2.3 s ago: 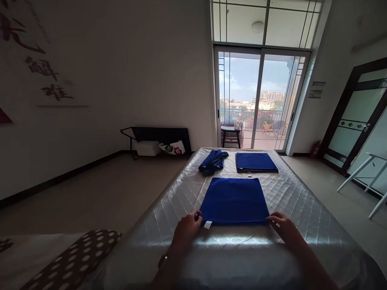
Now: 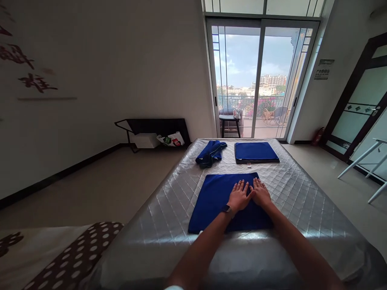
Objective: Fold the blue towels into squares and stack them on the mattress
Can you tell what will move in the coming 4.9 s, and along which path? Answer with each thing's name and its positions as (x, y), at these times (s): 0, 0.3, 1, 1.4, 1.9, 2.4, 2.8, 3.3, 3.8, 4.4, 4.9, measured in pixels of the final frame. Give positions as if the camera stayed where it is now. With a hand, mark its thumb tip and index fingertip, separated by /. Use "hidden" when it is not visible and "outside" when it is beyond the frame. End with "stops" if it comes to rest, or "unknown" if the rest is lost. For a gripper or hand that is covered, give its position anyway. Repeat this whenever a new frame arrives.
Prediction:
left hand: (252, 191)/(247, 182) (221, 188)/(213, 181) (235, 183)/(230, 175) (227, 181)/(225, 175) (212, 181)/(207, 174) (217, 177)/(209, 173) (240, 186)/(240, 180) (218, 180)/(211, 175) (220, 178)/(212, 173) (229, 191)/(223, 183) (212, 191)/(204, 183)
right hand: (250, 186)/(253, 179) (250, 186)/(253, 178) (248, 178)/(251, 172) (248, 178)/(251, 172) (248, 179)/(251, 172) (248, 179)/(252, 173) (249, 179)/(252, 173) (249, 179)/(253, 172) (250, 186)/(254, 178) (250, 186)/(254, 178) (253, 195)/(254, 185)

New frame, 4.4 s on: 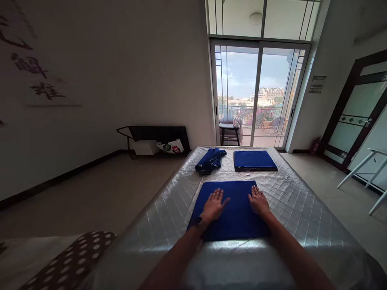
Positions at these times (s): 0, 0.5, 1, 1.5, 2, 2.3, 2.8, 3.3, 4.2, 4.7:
blue towel: (231, 209) (231, 209) (231, 209) (230, 210) (228, 207) (229, 205) (227, 203) (243, 212) (254, 145) (253, 157)
left hand: (227, 199)/(221, 191) (210, 199)/(203, 191) (210, 202)/(207, 194) (196, 234)/(198, 237) (199, 241)/(201, 235) (196, 233)/(196, 235) (180, 226)/(184, 220) (181, 206)/(188, 196) (236, 151)/(237, 151) (236, 169)/(237, 167)
right hand: (248, 194)/(252, 186) (251, 203)/(252, 193) (253, 222)/(253, 210) (267, 238)/(260, 237) (264, 218)/(259, 218) (264, 217)/(260, 217) (271, 217)/(265, 213) (307, 206)/(300, 193) (275, 149)/(273, 149) (273, 168)/(270, 167)

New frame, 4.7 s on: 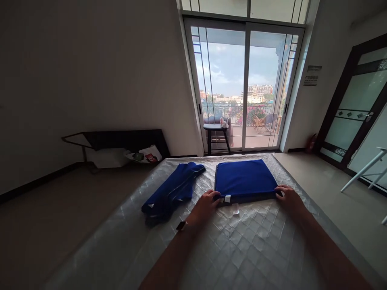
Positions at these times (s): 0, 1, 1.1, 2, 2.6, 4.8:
blue towel: (166, 192) (166, 192) (166, 192) (151, 178) (136, 196) outside
left hand: (220, 198)/(221, 194) (220, 202)/(220, 202) (220, 199)/(220, 200) (141, 178)/(149, 181) (129, 211)/(134, 185) unknown
right hand: (277, 192)/(272, 189) (280, 192)/(276, 191) (279, 192)/(277, 193) (268, 193)/(271, 199) (258, 206)/(257, 209) unknown

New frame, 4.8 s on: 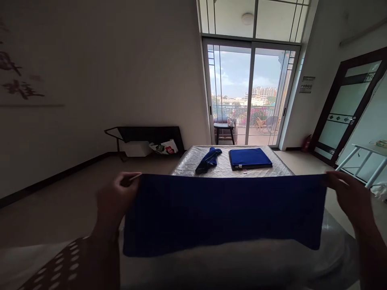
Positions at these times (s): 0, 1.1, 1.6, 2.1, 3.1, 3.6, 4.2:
blue towel: (225, 211) (227, 198) (229, 204) stops
left hand: (135, 178)/(134, 177) (161, 216)/(161, 218) (174, 193)/(177, 193) unknown

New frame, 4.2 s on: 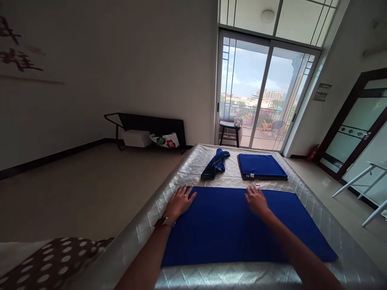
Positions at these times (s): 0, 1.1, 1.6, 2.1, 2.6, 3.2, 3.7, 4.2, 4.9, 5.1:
right hand: (247, 194)/(248, 186) (285, 196)/(285, 189) (239, 204)/(240, 195) (288, 198)/(289, 192) (231, 210)/(237, 198) (294, 212)/(298, 205) (297, 212)/(298, 203) (227, 232)/(230, 213) (301, 220)/(300, 211) (298, 209)/(295, 203)

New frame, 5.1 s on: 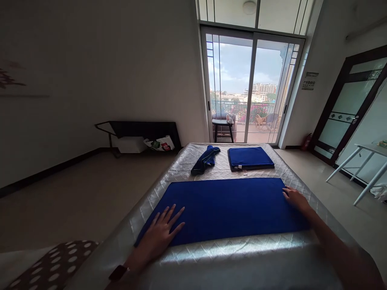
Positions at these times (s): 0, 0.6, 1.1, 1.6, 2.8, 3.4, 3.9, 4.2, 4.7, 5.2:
blue towel: (226, 209) (226, 209) (226, 207) (226, 205) (193, 217) (192, 218) (189, 214) (210, 209) (267, 218) (270, 210)
left hand: (181, 224)/(183, 208) (224, 218)/(225, 206) (308, 231)/(304, 230) (289, 216)/(289, 215) (133, 245)/(137, 251) (135, 244)/(140, 243) (130, 221)/(132, 219) (142, 204)/(138, 201) (215, 226)/(194, 225) (229, 212)/(217, 216)
right hand: (282, 192)/(280, 188) (279, 178)/(276, 177) (279, 178)/(276, 177) (278, 177)/(277, 178) (171, 184)/(170, 184) (173, 179)/(170, 178) (224, 160)/(220, 161) (264, 156)/(258, 154) (324, 160)/(316, 155) (251, 149)/(246, 147)

